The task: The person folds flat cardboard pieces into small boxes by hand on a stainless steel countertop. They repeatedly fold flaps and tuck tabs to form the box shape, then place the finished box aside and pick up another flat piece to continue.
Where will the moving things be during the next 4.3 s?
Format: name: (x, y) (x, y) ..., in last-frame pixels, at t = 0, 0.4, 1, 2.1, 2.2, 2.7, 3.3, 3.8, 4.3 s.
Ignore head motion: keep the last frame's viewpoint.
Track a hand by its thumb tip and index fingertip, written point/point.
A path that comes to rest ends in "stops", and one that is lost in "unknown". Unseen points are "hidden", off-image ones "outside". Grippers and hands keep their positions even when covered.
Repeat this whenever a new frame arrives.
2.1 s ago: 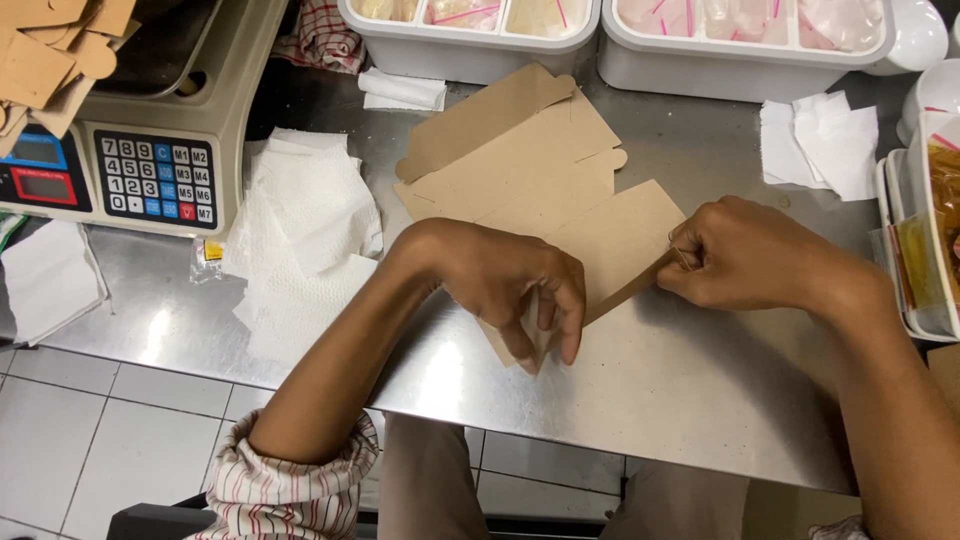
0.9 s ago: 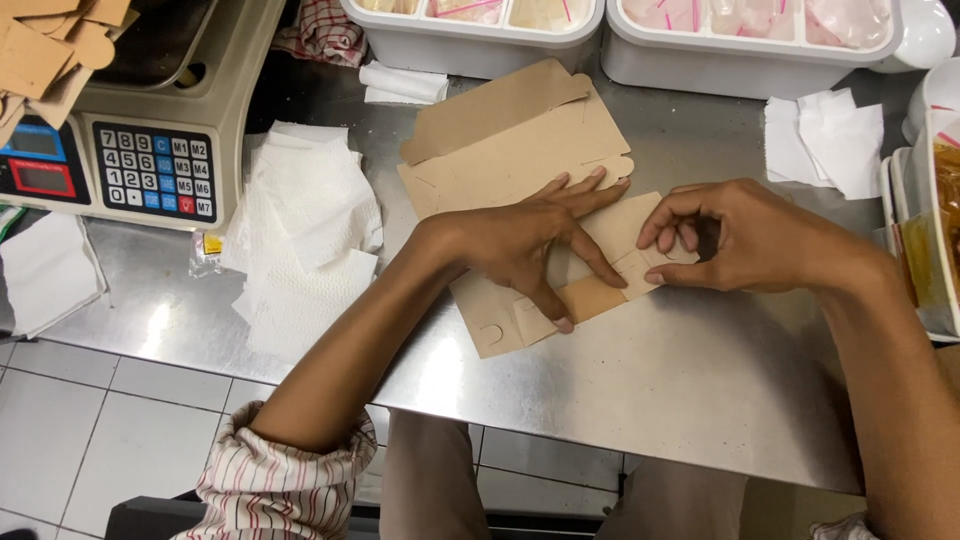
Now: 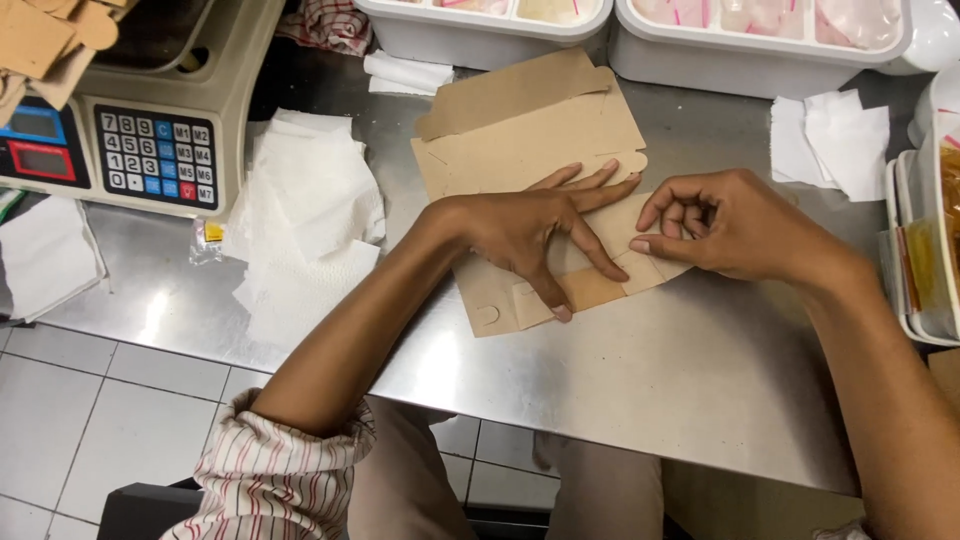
left hand: (564, 324)/(627, 281) (566, 321)/(625, 280) (567, 315)/(624, 276) (585, 295)/(627, 276) (599, 286)/(626, 273) (616, 272)/(626, 262) stops
right hand: (638, 248)/(641, 239) (647, 265)/(642, 243) (658, 282)/(637, 242) (645, 263)/(635, 241) (651, 271)/(634, 242) (648, 266)/(635, 240) (638, 241)/(636, 237) (650, 266)/(630, 238) (656, 277)/(632, 241)

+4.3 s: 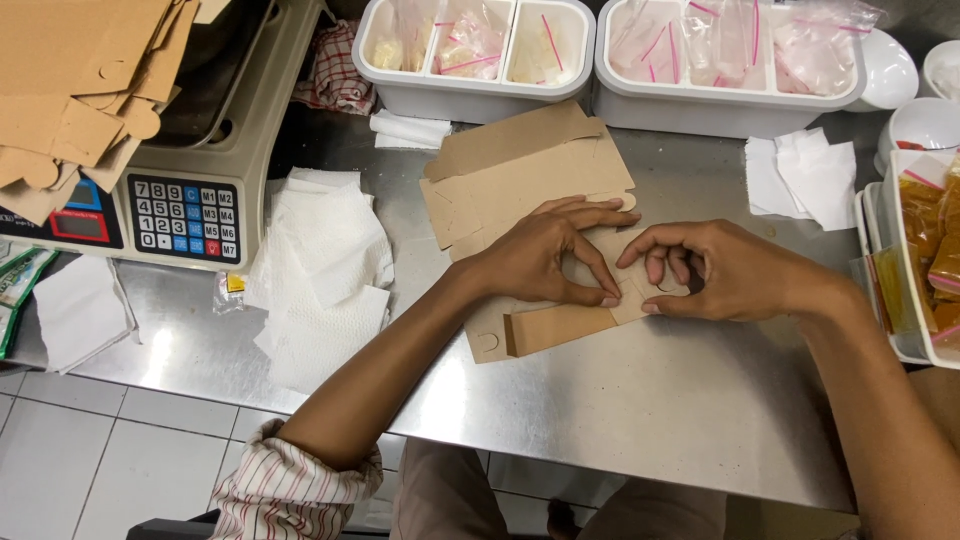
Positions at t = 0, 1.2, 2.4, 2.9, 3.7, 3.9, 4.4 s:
left hand: (611, 306)/(620, 296) (601, 298)/(634, 238) (511, 335)/(592, 258) (517, 366)/(589, 242) (512, 322)/(589, 257) (512, 326)/(589, 256) (517, 355)/(591, 249)
right hand: (647, 310)/(623, 276) (548, 351)/(533, 333) (554, 331)/(535, 329) stops

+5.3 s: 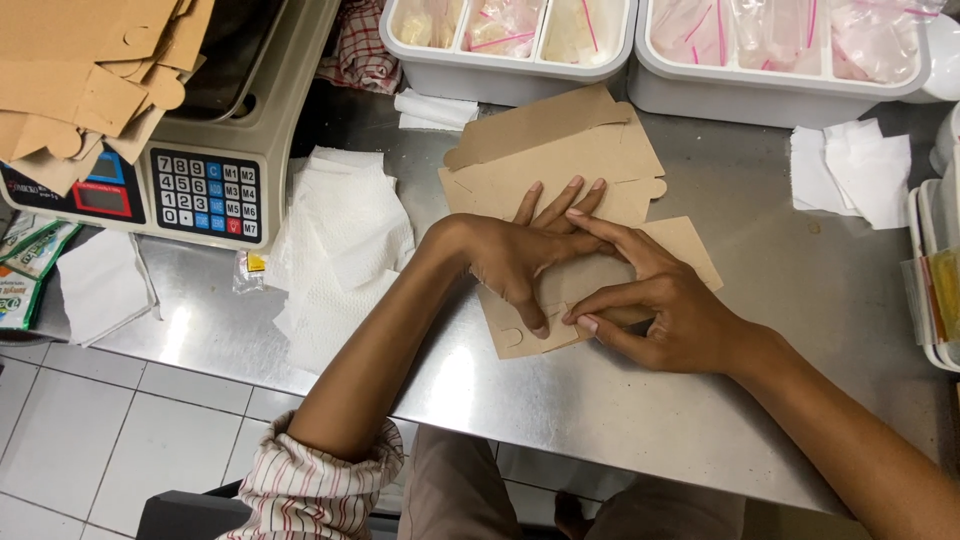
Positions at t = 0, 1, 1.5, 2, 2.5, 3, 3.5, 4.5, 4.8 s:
left hand: (538, 343)/(620, 247) (537, 335)/(620, 249) (537, 334)/(621, 247) (540, 354)/(623, 241) (536, 340)/(620, 246) (535, 318)/(619, 251) (539, 331)/(623, 248) (571, 370)/(624, 239) (564, 364)/(628, 259)
right hand: (582, 321)/(564, 318) (581, 320)/(564, 317) (582, 320)/(565, 317) (581, 320)/(564, 317) (581, 319)/(561, 316) (580, 321)/(564, 315) (579, 318)/(560, 316) (628, 294)/(623, 270) (679, 327)/(678, 289)

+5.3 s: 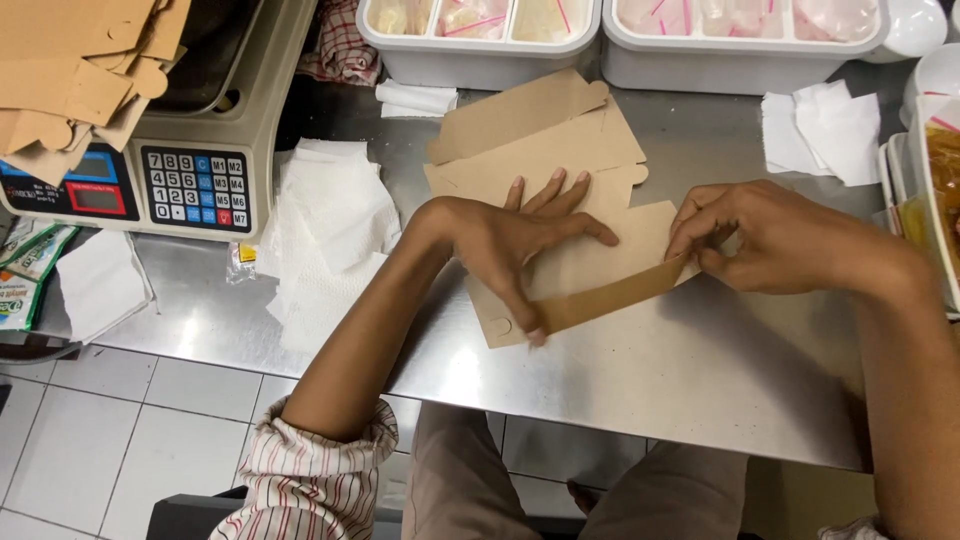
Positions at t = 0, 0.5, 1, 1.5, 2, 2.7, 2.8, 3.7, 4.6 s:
left hand: (534, 350)/(614, 245) (564, 349)/(628, 244) (596, 347)/(649, 225) (590, 329)/(637, 210) (630, 266)/(640, 188) (607, 288)/(613, 151) (606, 288)/(614, 156) (608, 289)/(618, 157) (605, 285)/(636, 164)
right hand: (706, 253)/(672, 274) (703, 218)/(687, 214) (681, 221)/(671, 222) (677, 216)/(668, 227) (633, 253)/(608, 239) (633, 274)/(623, 153) (635, 288)/(622, 151) (621, 218)/(620, 152) (626, 281)/(619, 144)

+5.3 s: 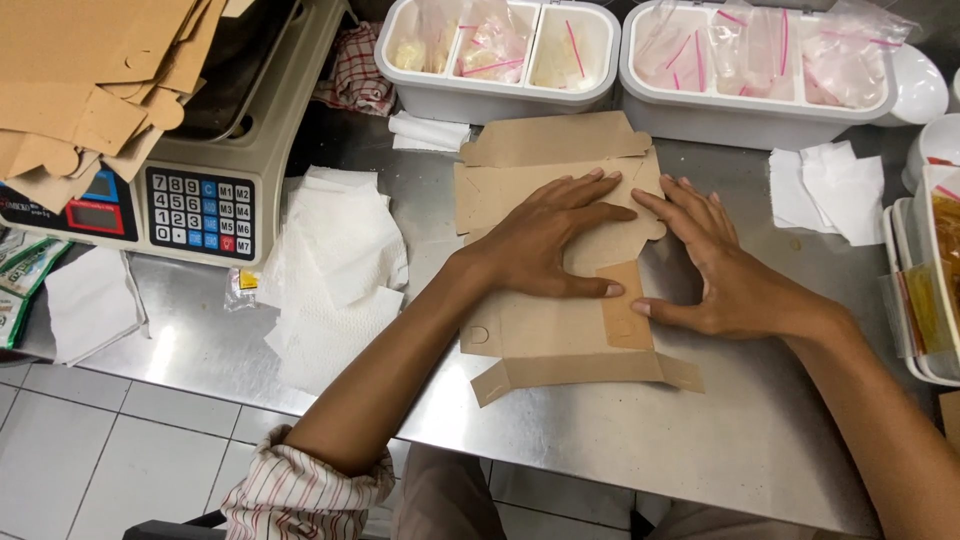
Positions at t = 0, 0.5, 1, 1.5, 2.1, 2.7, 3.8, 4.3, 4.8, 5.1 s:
right hand: (636, 309)/(630, 195) (637, 265)/(636, 197) (641, 331)/(636, 198) (640, 323)/(633, 201) (638, 266)/(647, 193) (644, 340)/(633, 203) (637, 270)/(646, 194) (644, 317)/(640, 199) (646, 344)/(637, 201) (640, 307)/(641, 195)

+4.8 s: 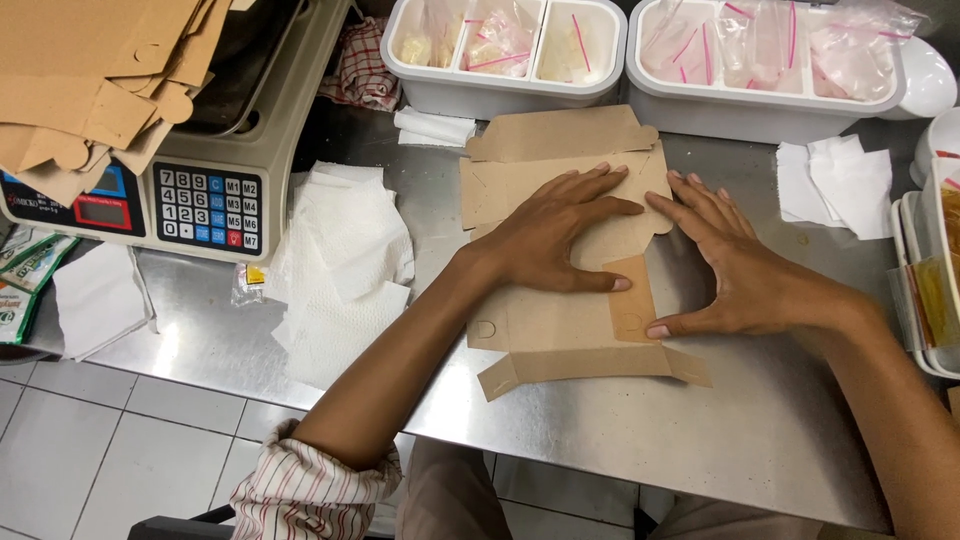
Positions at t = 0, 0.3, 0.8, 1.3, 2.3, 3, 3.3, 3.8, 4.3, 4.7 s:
flat brown cardboard box blank: (567, 249) (566, 249) (567, 249) (568, 248) (565, 250) (563, 247) (564, 250) (573, 258) (591, 271) (594, 262)
left hand: (623, 289)/(640, 206) (624, 287)/(642, 211) (625, 287)/(643, 210) (624, 286)/(643, 210) (625, 289)/(642, 203) (590, 186)/(605, 173) (511, 193)/(503, 198) (501, 336)/(476, 291) (536, 323)/(523, 309) (548, 319)/(557, 284)
right hand: (653, 338)/(644, 195) (647, 301)/(648, 189) (642, 261)/(659, 181) (645, 281)/(654, 186) (647, 323)/(638, 192) (641, 272)/(616, 214) (640, 270)/(599, 233) (653, 272)/(612, 249) (659, 266)/(624, 255) (606, 305)/(580, 265)

